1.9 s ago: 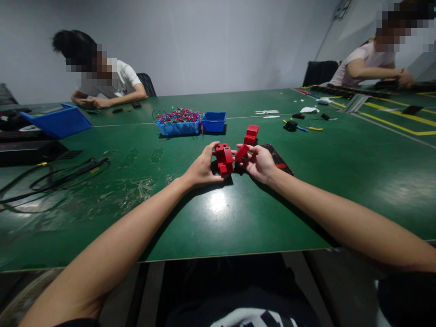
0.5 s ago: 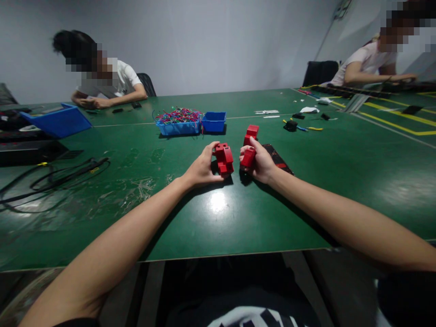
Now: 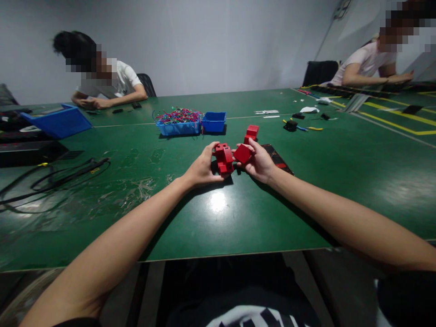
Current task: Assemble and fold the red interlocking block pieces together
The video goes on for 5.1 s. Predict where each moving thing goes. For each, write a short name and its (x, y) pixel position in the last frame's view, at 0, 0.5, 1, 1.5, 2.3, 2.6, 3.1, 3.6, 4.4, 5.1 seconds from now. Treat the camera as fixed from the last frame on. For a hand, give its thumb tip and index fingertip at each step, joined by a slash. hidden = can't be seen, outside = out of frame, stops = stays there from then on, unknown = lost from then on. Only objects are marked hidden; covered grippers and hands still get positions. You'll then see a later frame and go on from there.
right hand: (248, 140)/(240, 145) (239, 160)/(240, 144) (235, 155)/(239, 146) (239, 147)/(238, 149) (240, 150)/(239, 149) (236, 155)/(238, 149) (241, 160)/(241, 151) (234, 154)/(239, 147) (232, 153)/(234, 147) (232, 159)/(236, 147)

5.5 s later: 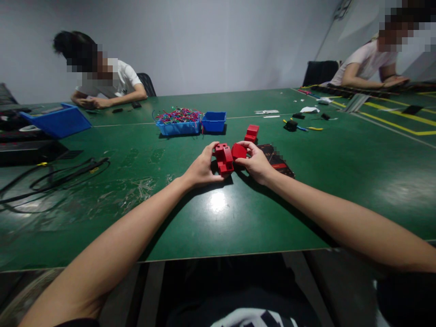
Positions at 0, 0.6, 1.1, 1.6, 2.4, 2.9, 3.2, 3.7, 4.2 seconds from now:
right hand: (234, 161)/(238, 145) (233, 147)/(236, 147) (246, 140)/(236, 148) (248, 142)/(240, 153) (247, 137)/(237, 149) (244, 138)/(240, 151) (243, 140)/(239, 151) (238, 147)/(241, 148) (237, 142)/(241, 151)

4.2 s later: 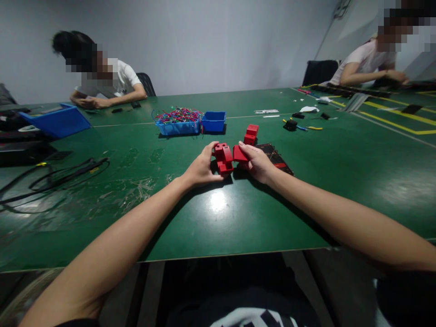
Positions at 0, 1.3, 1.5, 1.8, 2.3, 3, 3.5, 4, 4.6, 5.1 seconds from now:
flat red block piece: (240, 154) (243, 150) (240, 149) (240, 151) (234, 149) (230, 148) (229, 151) (227, 151) (228, 155) (229, 156)
left hand: (225, 177)/(221, 143) (225, 176)/(220, 143) (224, 176)/(220, 144) (224, 175)/(219, 144) (227, 174)/(219, 147) (228, 172)/(217, 145) (228, 174)/(225, 151) (228, 179)/(228, 149) (228, 181)/(226, 142) (229, 179)/(226, 149)
right hand: (237, 142)/(241, 151) (233, 156)/(241, 149) (233, 156)/(238, 148) (232, 157)/(238, 148) (232, 153)/(236, 148) (229, 156)/(234, 138) (230, 157)/(232, 139) (229, 161)/(229, 141) (228, 166)/(227, 149) (228, 166)/(227, 148)

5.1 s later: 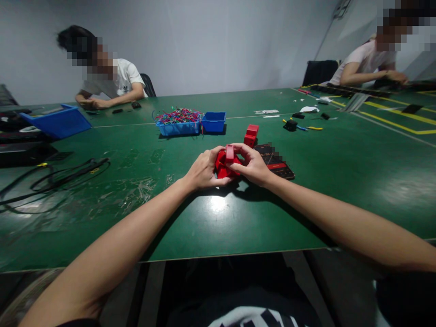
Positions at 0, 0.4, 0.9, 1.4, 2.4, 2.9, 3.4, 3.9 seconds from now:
left hand: (230, 180)/(227, 149) (228, 180)/(225, 150) (220, 182)/(223, 154) (219, 182)/(223, 153) (219, 183)/(227, 153) (219, 183)/(225, 154) (220, 186)/(228, 154) (224, 181)/(226, 144)
right hand: (228, 166)/(228, 148) (228, 165)/(228, 148) (229, 166)/(228, 149) (229, 166)/(225, 146) (229, 167)/(227, 152) (230, 167)/(228, 153) (230, 170)/(229, 158) (230, 168)/(228, 146)

